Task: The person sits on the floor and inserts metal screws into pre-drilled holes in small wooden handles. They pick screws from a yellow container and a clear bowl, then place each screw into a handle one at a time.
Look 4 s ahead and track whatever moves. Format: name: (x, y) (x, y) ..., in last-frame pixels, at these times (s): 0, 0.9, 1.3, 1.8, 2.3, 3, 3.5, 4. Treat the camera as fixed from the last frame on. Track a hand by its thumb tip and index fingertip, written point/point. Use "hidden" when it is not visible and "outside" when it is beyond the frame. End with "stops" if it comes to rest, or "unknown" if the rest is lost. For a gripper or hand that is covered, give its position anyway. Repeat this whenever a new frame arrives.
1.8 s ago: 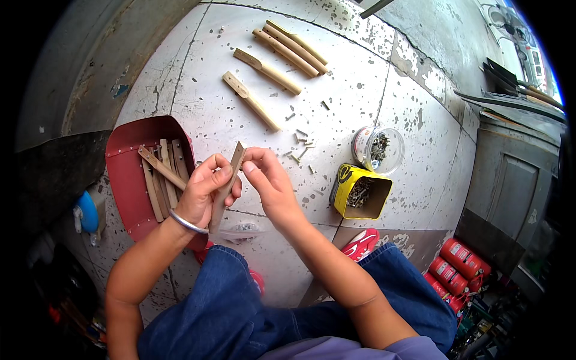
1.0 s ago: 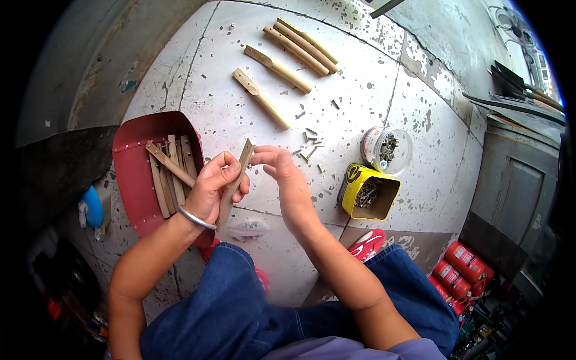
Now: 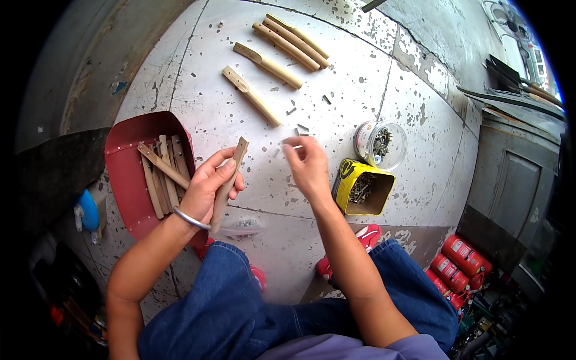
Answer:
brown wooden handle: (229, 184) (232, 190) (231, 193) (236, 173) (241, 175) (268, 174) (357, 171) (356, 172)
left hand: (232, 160)/(244, 159) (232, 162)/(252, 159) (230, 163)/(250, 151) (240, 171)/(246, 147) (246, 177)/(252, 154) (284, 132)/(285, 164) (363, 149)/(364, 167) (363, 148)/(364, 165)
right hand: (287, 148)/(288, 145) (287, 155)/(287, 148) (285, 153)/(284, 150) (262, 162)/(264, 155) (257, 171)/(266, 160) (392, 162)/(392, 148) (373, 167)/(370, 152) (375, 143)/(376, 133)

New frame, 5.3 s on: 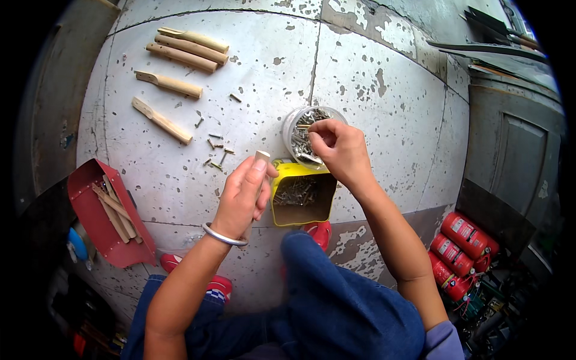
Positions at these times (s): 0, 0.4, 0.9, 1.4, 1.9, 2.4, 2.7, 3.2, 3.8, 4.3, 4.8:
brown wooden handle: (255, 191) (275, 178) (278, 182) (279, 184) (278, 185) (282, 186) (288, 186) (295, 157) (294, 208) (298, 211) (301, 212)
silver screw: hidden hidden (286, 167) (287, 172) (285, 174) (290, 174) (294, 176) (301, 177) (312, 177) (315, 181) (320, 181)
small metal nut: (310, 131) (306, 168) (307, 169) (309, 170) (307, 172) (309, 175) (325, 161) (347, 141) (318, 179) hidden hidden
left hand: (264, 159)/(275, 172) (300, 173)/(298, 160) (297, 176)/(296, 167) (302, 180)/(299, 170) (301, 179)/(297, 170) (300, 182)/(300, 174) (293, 182)/(301, 173) (303, 144)/(298, 144) (290, 166)/(311, 180) (295, 172)/(312, 184) (297, 169)/(317, 185)
right hand: (319, 132)/(318, 129) (313, 163)/(303, 168) (306, 165)/(299, 177) (314, 167)/(305, 176) (312, 175)/(308, 176) (313, 176)/(307, 175) (311, 179)/(307, 176) (348, 145)/(346, 137) (323, 186)/(316, 174) (321, 188)/(316, 179) (324, 188)/(323, 182)

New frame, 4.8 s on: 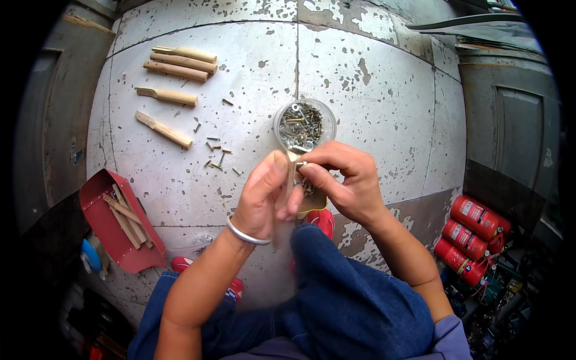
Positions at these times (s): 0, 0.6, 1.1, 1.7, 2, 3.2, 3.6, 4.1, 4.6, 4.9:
brown wooden handle: (286, 193) (285, 193) (282, 192) (282, 193) (280, 193) (279, 193) (279, 192) (299, 166) (115, 227) (121, 213)
tan wooden handle: (122, 209) (122, 209) (122, 209) (122, 209) (122, 209) (122, 209) (122, 209) (122, 209) (122, 209) (131, 220)
left hand: (276, 153)/(299, 168) (275, 153)/(299, 168) (271, 150)/(297, 163) (272, 151)/(296, 164) (269, 151)/(293, 165) (268, 152)/(292, 163) (268, 151)/(293, 161) (278, 147)/(302, 161) (115, 212)/(110, 211) (124, 209)/(113, 202)
right hand: (305, 169)/(304, 164) (302, 171)/(304, 159) (297, 161)/(299, 153) (296, 162)/(298, 157) (294, 167)/(296, 158) (292, 160)/(294, 158) (293, 161)/(294, 154) (296, 167)/(299, 166) (283, 181)/(280, 146) (280, 196)/(277, 158)

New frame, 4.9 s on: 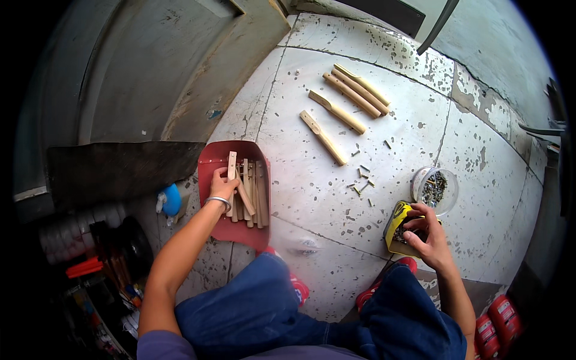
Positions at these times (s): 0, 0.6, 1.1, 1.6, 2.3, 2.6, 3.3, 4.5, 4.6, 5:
brown wooden handle: (232, 183) (244, 186) stops
pale wooden handle: (323, 138) (323, 138) (310, 143) (357, 173) (351, 198) (343, 153) (387, 218) (403, 228) (405, 228) (404, 222)
brass-coloured screw: hidden hidden hidden hidden hidden hidden (409, 213) (419, 215) (422, 216) (434, 210)
left hand: (238, 181)/(228, 169) (305, 146)/(300, 134) (306, 131)/(299, 126) (363, 179)/(361, 174) (363, 193)/(363, 190) (350, 154)/(345, 148) (409, 218)/(404, 218) (417, 226)/(420, 190) (416, 222)/(420, 191) (416, 217)/(419, 192)
right hand: (406, 236)/(414, 207) (407, 233)/(414, 210) (427, 211)/(430, 199) (446, 199)/(447, 193) (426, 209)/(427, 202) (424, 214)/(426, 206) (415, 216)/(415, 207) (424, 223)/(430, 218) (426, 220)/(433, 215) (436, 219)/(444, 215)

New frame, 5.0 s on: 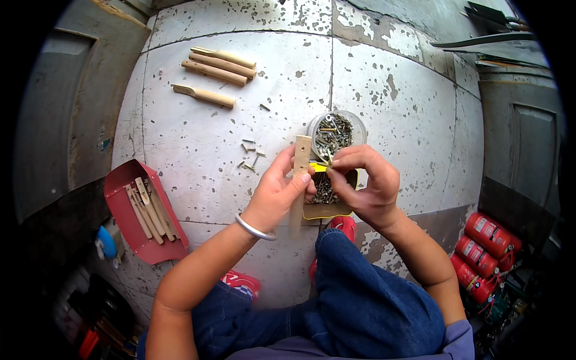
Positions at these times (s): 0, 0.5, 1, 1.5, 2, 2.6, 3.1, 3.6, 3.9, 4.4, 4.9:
pale wooden handle: (299, 186) (305, 189) (303, 189) (276, 183) (290, 190) (301, 182) (302, 178) (298, 180) stops
brass-coloured screw: (325, 162) (309, 168) (314, 164) (303, 161) (296, 159) (310, 160) (309, 158) (304, 156) stops
left hand: (309, 176)/(308, 146) (312, 181)/(311, 147) (321, 179)/(322, 156) (292, 154)/(299, 144) (296, 160)/(298, 147) (309, 162)/(315, 152) (309, 160)/(314, 150) (305, 158)/(312, 147) stops
right hand: (333, 171)/(340, 164) (320, 176)/(325, 169) (322, 174)/(327, 164) (369, 131)/(371, 133) (342, 148)/(341, 143) (341, 151)/(340, 151) (339, 139)/(335, 136) (344, 141)/(337, 137) (346, 147)/(345, 147) (334, 147)/(333, 148) (332, 149)/(330, 148)

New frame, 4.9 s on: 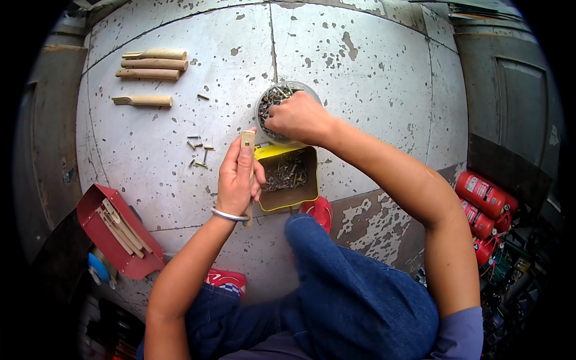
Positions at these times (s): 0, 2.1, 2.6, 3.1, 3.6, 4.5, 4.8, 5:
pale wooden handle: (248, 176) (234, 178) (237, 185) stops
brass-coloured screw: (248, 144) (222, 140) (228, 148) (231, 149) (231, 150) (226, 154) stops
small metal nut: hidden (247, 144) (252, 154) stops
left hand: (245, 146)/(254, 131) (244, 149)/(250, 147) (247, 158)/(252, 158) stops
right hand: (285, 126)/(282, 126) (268, 134)/(269, 133) (291, 118)/(285, 115) (294, 127)/(293, 128) (283, 129)/(283, 131) (279, 131)/(277, 132) (285, 130)/(285, 130) (280, 133)/(282, 132)

